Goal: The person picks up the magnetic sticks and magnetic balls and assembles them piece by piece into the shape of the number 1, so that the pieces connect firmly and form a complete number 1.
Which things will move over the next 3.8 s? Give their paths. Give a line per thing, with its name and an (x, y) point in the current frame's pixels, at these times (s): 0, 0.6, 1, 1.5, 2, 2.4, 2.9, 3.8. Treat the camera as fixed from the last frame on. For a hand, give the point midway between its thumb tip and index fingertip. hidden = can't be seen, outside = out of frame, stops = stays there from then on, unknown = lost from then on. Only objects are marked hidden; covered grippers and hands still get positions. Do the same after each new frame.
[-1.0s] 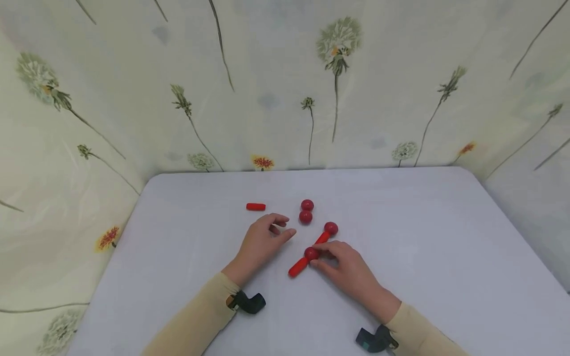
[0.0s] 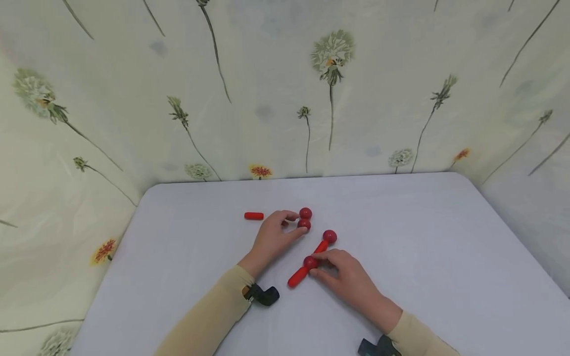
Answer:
red magnetic ball: (304, 225) (304, 226) (304, 226) (302, 227) (283, 237) (270, 254) (270, 257) (275, 265)
left hand: (313, 222) (314, 224) (314, 225) (313, 226) (295, 235) (283, 251) (282, 253) (287, 261)

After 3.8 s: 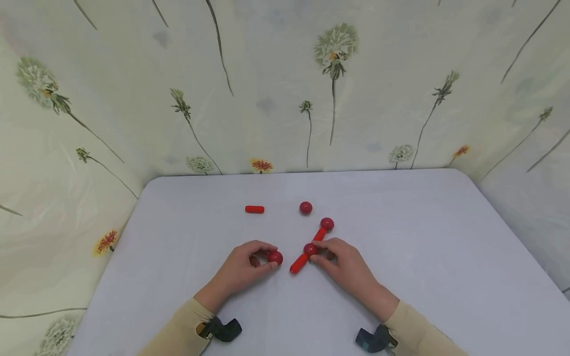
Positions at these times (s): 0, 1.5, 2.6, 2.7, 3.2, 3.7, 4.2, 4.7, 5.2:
red magnetic ball: (276, 258) (279, 267) (286, 270) (287, 272) (290, 274) stops
left hand: (288, 254) (292, 263) (297, 266) (298, 267) stops

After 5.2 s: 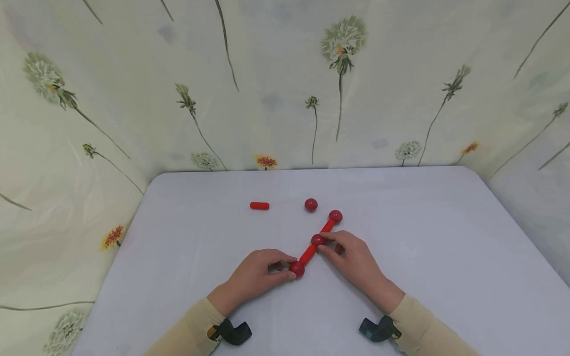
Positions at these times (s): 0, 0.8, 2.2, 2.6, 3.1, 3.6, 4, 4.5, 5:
red magnetic ball: (297, 269) (298, 268) (301, 265) (305, 262) stops
red magnetic stick: (260, 206) (260, 206) (260, 206) (259, 206) (259, 206) (256, 209) (253, 212) (256, 224) (261, 239)
red magnetic stick: (307, 255) (308, 253) (312, 251) (315, 248) stops
left hand: (307, 265) (299, 255) (270, 206) (270, 206) (269, 207) (267, 209) (266, 212) (267, 224) (273, 239)
right hand: (330, 242) (331, 241) (333, 239) (337, 237) stops

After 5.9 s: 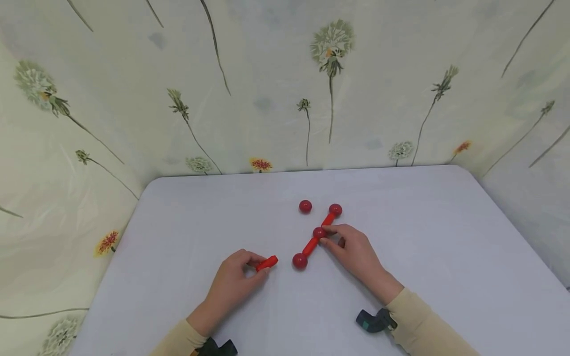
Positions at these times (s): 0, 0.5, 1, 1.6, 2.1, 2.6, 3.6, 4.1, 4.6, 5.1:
red magnetic stick: (267, 263) (273, 270) (276, 273) (283, 276) stops
left hand: (278, 263) (284, 270) (287, 272) (295, 274) stops
right hand: (332, 235) (332, 235) (332, 235) (332, 235) (332, 235) (332, 235) (332, 235) (326, 243) (314, 255) (310, 258)

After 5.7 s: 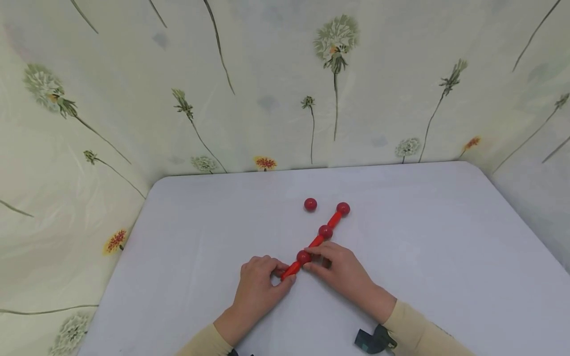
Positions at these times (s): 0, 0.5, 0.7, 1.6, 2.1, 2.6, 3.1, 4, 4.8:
red magnetic ball: (310, 205) (310, 205) (310, 205) (310, 205) (306, 205) (282, 213) (265, 235) (273, 267) (275, 270)
left hand: (302, 269) (295, 246) (296, 232) (319, 204) (318, 205) (296, 213) (280, 235) (285, 265) (286, 268)

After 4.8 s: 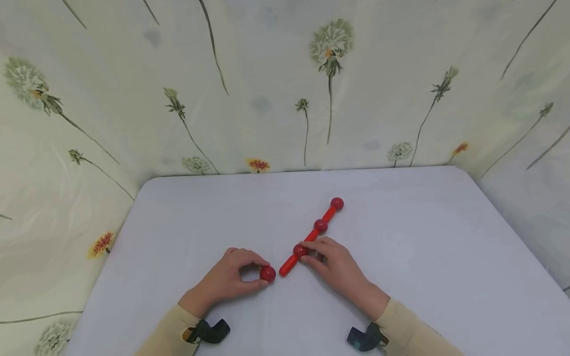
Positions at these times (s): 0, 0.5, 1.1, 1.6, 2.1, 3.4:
red magnetic ball: (300, 251) (300, 251) (300, 251) (301, 252) (295, 256) (282, 258)
red magnetic ball: (268, 274) (270, 279) (275, 279) (275, 281) (277, 291) (280, 299)
red magnetic stick: (289, 266) (288, 265) (288, 264) (288, 266) (287, 272) (281, 277)
red magnetic ball: (321, 226) (321, 226) (321, 226) (320, 226) (309, 226) (281, 225)
red magnetic ball: (337, 204) (337, 204) (337, 204) (337, 204) (319, 201) (282, 198)
red magnetic stick: (329, 215) (329, 215) (329, 214) (329, 214) (315, 212) (282, 211)
red magnetic stick: (312, 236) (312, 236) (312, 236) (311, 238) (302, 240) (282, 240)
left hand: (279, 271) (281, 274) (285, 276) (286, 276) (287, 288) (290, 295)

